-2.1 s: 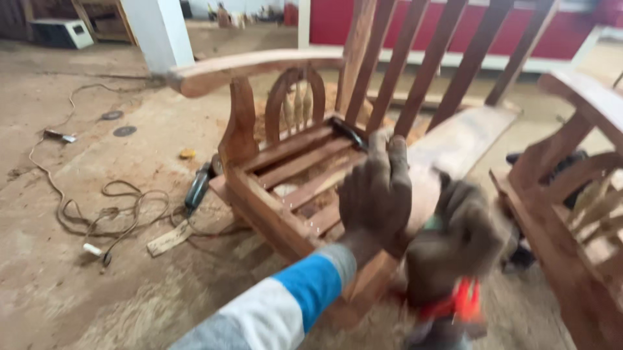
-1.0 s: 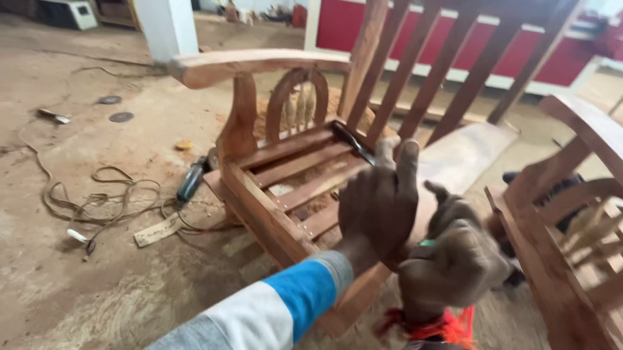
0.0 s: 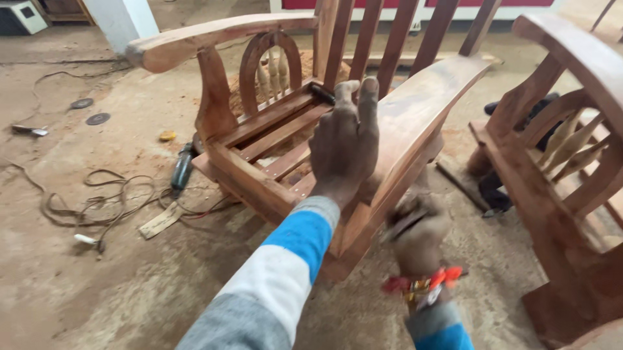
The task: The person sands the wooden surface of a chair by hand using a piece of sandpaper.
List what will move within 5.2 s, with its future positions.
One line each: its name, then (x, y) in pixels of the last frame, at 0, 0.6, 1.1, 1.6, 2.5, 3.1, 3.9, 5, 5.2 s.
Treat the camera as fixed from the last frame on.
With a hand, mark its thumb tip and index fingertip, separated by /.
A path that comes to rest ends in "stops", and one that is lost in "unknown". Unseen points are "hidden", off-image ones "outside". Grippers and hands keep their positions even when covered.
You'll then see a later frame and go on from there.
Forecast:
folded brown sandpaper: (405, 224) (383, 274) (409, 200) (403, 198) (410, 230) (407, 190) (410, 202) (411, 220) (412, 219)
left hand: (369, 84)/(356, 86) (388, 85)/(366, 90) (389, 86)/(371, 96) (386, 87)/(370, 98) (386, 89)/(371, 101) (389, 89)/(372, 101) (381, 96)/(371, 95) (389, 101)/(383, 103) (390, 111)/(384, 100)
right hand: (420, 203)/(412, 208) (389, 256)/(378, 243) (407, 198)/(413, 179) (400, 210)/(401, 193) (424, 218)/(408, 204) (404, 198)/(412, 178) (404, 198)/(407, 187) (409, 197)/(412, 186) (410, 195)/(415, 183)

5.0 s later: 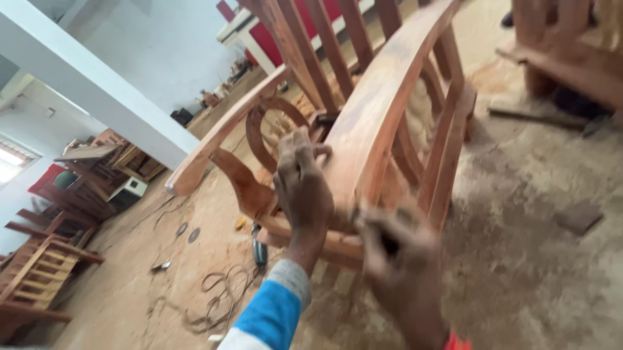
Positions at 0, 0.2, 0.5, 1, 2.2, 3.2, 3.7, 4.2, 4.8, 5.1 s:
folded brown sandpaper: (378, 231) (375, 231) (373, 233) (386, 179) (393, 136) (402, 122) (375, 218) (395, 150) (400, 165) (394, 185)
left hand: (298, 136)/(310, 131) (310, 140)/(307, 129) (318, 149)/(306, 123) (317, 153)/(303, 130) (337, 149)/(309, 135) (346, 153)/(311, 143) (345, 152)/(321, 146) (348, 147)/(319, 143) (355, 149)/(321, 143) (354, 147)/(322, 142)
right hand: (363, 210)/(364, 197) (361, 209)/(363, 193) (361, 212)/(360, 194) (368, 189)/(365, 178) (380, 154)/(378, 152) (386, 134)/(383, 144) (371, 182)/(368, 187) (385, 161)/(379, 157) (384, 169)/(378, 168) (381, 182)/(378, 178)

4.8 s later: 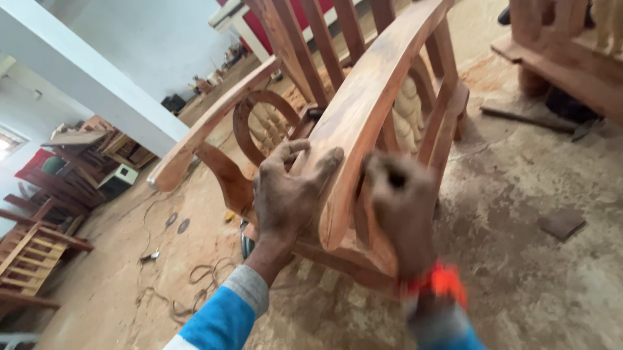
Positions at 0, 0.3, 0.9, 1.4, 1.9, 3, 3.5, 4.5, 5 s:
folded brown sandpaper: (386, 173) (378, 194) (375, 209) (387, 153) (363, 211) (386, 150) (406, 71) (389, 135) (407, 103)
left hand: (339, 155)/(307, 146) (339, 154)/(307, 144) (346, 155)/(309, 146) (346, 153)/(307, 142) (342, 150)/(305, 143) (342, 141)/(301, 132) (341, 151)/(306, 138) (341, 148)/(311, 138) (345, 153)/(314, 143)
right hand: (369, 177)/(364, 174) (365, 191)/(363, 185) (363, 194)/(362, 182) (372, 156)/(371, 155) (362, 176)/(360, 177) (373, 124)/(373, 121) (393, 77)/(388, 76) (376, 126)/(373, 123) (390, 105)/(384, 112)

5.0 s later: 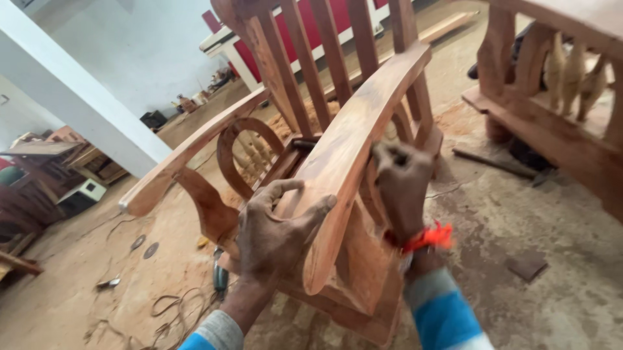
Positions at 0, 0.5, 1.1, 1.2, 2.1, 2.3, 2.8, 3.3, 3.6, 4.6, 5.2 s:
folded brown sandpaper: (389, 155) (350, 258) (348, 253) (331, 305) (332, 308) (332, 299) (359, 245) (348, 289) (346, 298) (394, 299) (387, 299)
left hand: (333, 201)/(302, 187) (330, 201)/(304, 188) (323, 204)/(301, 194) (323, 203)/(302, 193) (324, 201)/(304, 191) (322, 199)/(302, 190) (324, 202)/(300, 192) (328, 204)/(303, 194) (326, 205)/(302, 194) (337, 207)/(307, 203) (332, 237)/(296, 183)
right hand: (374, 156)/(368, 161) (345, 231)/(346, 239) (332, 253)/(331, 241) (322, 281)/(321, 268) (315, 291)/(318, 277) (316, 288)/(318, 274) (345, 245)/(343, 234) (339, 269)/(335, 257) (339, 268)/(335, 257) (392, 297)/(382, 285) (397, 302)/(382, 290)

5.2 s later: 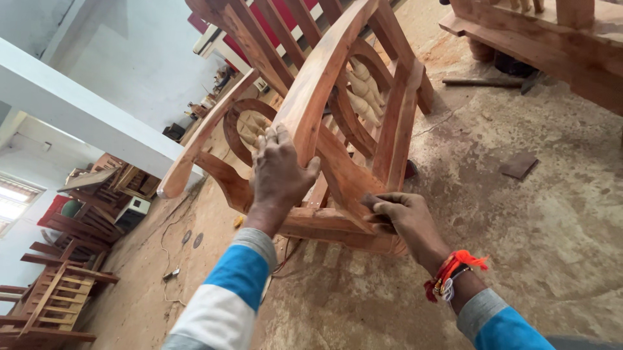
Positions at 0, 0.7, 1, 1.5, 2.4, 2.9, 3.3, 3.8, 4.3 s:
folded brown sandpaper: (374, 204) (326, 167) (332, 165) (332, 160) (333, 162) (333, 171) (325, 177) (305, 193) (307, 192)
left hand: (316, 161)/(277, 123) (298, 117)/(302, 114) (292, 118)/(299, 119) (281, 119)/(284, 114) (276, 121)/(292, 125) (279, 118)/(301, 136) (270, 120)/(296, 138) (273, 122)/(296, 135) (266, 125)/(281, 124)
right hand: (380, 203)/(370, 199) (335, 166)/(323, 160) (338, 158)/(327, 158) (343, 149)/(328, 149) (345, 161)/(334, 161) (335, 159)/(326, 164) (335, 161)/(325, 172) (324, 177)/(313, 181) (329, 160)/(322, 167)

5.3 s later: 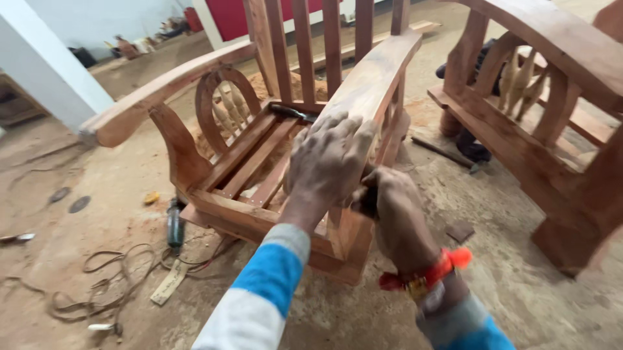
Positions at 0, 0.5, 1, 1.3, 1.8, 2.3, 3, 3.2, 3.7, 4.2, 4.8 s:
folded brown sandpaper: (368, 194) (383, 193) (355, 168) (345, 188) (327, 227) (321, 203) (350, 165) (350, 166) (365, 134) (370, 143) (368, 150)
left hand: (367, 131)/(355, 119) (366, 139)/(335, 110) (355, 133)/(316, 109) (357, 136)/(319, 112) (362, 132)/(323, 111) (360, 119)/(322, 99) (368, 122)/(336, 100) (366, 124)/(337, 101) (374, 112)/(345, 93) (364, 103)/(342, 91) (364, 110)/(338, 89)
right hand: (371, 173)/(352, 177) (385, 210)/(378, 182) (356, 178)/(355, 155) (360, 185)/(347, 166) (343, 205)/(332, 191) (332, 200)/(326, 182) (361, 156)/(350, 149) (365, 152)/(347, 151) (378, 126)/(369, 119) (376, 139)/(357, 136) (371, 140)/(360, 141)

